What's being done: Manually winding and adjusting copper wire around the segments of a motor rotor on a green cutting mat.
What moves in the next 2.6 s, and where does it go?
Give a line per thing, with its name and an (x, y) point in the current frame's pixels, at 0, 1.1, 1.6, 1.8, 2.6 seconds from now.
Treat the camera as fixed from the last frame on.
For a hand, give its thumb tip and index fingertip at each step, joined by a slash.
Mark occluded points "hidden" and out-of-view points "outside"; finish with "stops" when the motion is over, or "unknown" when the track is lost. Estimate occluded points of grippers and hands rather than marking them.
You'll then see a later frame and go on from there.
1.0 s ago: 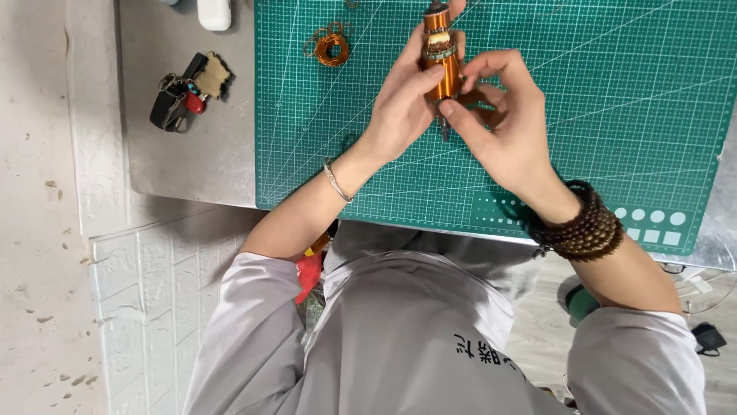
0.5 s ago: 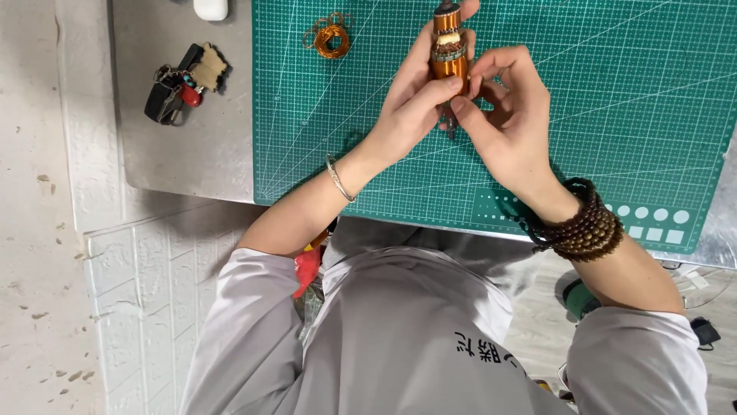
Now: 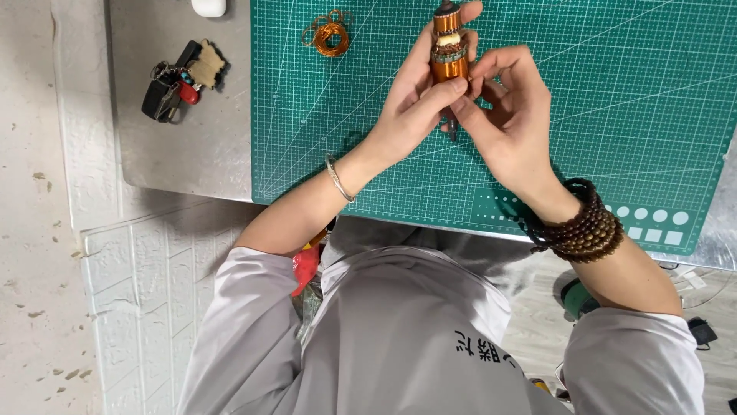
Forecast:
copper-wound motor rotor: (449, 65) (446, 34) (435, 35) (431, 30) (418, 26)
left hand: (465, 78)/(470, 10) (439, 36)/outside (423, 30)/outside (418, 29)/outside (404, 22)/outside
right hand: (454, 94)/(476, 79) (492, 70)/(480, 75) (464, 97)/(454, 115) (463, 101)/(452, 120) (457, 108)/(447, 123)

